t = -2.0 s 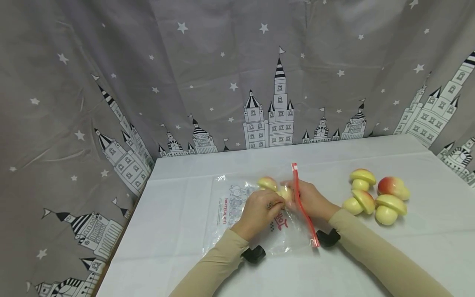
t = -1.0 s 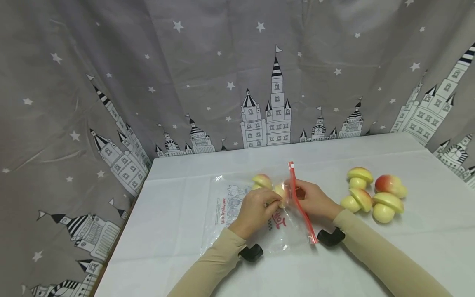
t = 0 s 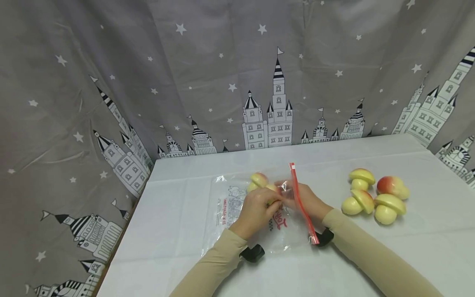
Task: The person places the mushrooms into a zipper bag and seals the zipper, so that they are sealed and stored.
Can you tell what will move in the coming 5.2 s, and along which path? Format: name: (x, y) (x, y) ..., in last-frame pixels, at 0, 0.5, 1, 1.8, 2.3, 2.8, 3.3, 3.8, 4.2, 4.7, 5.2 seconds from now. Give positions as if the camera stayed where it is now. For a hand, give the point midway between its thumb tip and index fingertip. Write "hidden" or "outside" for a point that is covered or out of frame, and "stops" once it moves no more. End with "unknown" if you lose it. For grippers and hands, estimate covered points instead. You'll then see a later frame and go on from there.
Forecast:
yellow and red toy mushroom: (257, 181) (254, 181) (248, 183) (242, 184) stops
yellow and red toy mushroom: (272, 190) (266, 189) (258, 191) (246, 195) stops
right hand: (268, 192) (264, 190) (258, 192) (253, 193) (255, 195) (283, 202) (332, 189) (362, 185) (354, 189) (353, 196) (351, 198)

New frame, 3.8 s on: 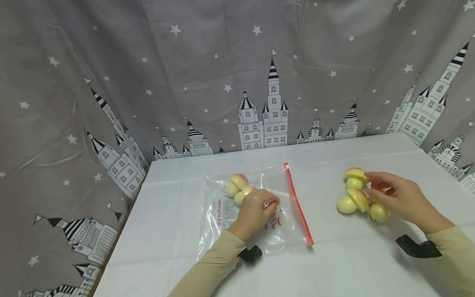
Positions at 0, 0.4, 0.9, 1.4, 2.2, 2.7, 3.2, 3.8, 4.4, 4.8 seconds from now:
yellow and red toy mushroom: (353, 202) (353, 202) (353, 202) (352, 201) (348, 201) (344, 201) (345, 197) (332, 191) (315, 190) (305, 191)
right hand: (356, 184) (348, 188) (348, 195) (345, 197) (343, 200) (338, 200) (338, 195) (325, 189) (310, 188) (300, 189)

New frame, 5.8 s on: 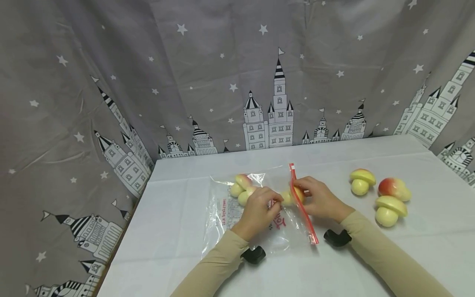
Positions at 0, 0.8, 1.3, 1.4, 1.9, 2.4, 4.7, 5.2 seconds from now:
yellow and red toy mushroom: (292, 197) (282, 194) (276, 193) (274, 193) hidden hidden (241, 208) (241, 208)
right hand: (284, 194) (272, 194) (269, 194) (268, 194) (260, 194) (264, 193) unknown

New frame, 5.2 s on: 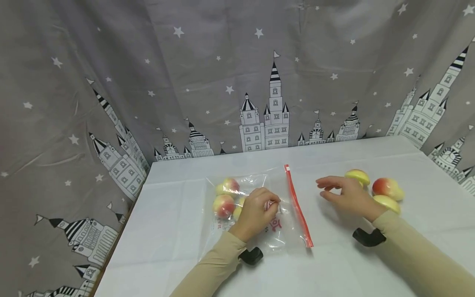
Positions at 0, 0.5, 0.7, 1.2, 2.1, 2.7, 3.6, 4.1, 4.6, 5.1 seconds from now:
yellow and red toy mushroom: (387, 204) (387, 204) (387, 204) (384, 209) (379, 211) (375, 207) (335, 193) (315, 191) (300, 194) (287, 197)
right hand: (309, 187) (356, 183) (367, 185) (370, 196) (365, 200) (361, 197) (322, 184) (304, 184) (289, 187) (277, 190)

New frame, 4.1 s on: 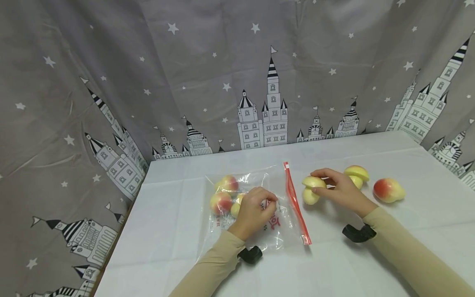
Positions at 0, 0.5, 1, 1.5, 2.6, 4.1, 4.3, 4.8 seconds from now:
yellow and red toy mushroom: (312, 190) (298, 193) (285, 196) (275, 196) (274, 195) (265, 192) (264, 191) (258, 188)
right hand: (302, 182) (288, 185) (276, 188) (265, 190) (263, 191) (259, 189) (257, 188) (253, 186)

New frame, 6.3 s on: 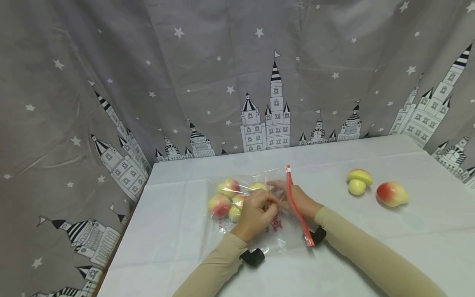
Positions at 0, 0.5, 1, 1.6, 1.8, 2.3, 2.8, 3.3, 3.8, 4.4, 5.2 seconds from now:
yellow and red toy mushroom: (358, 181) (358, 181) (358, 181) (358, 181) (358, 181) (359, 182) (356, 182) (354, 183) (347, 183) (336, 186) (326, 189)
right hand: (261, 191) (293, 192) (334, 173) (346, 167) (346, 168) (344, 172) (342, 173) (340, 173) (332, 173) (321, 178) (311, 182)

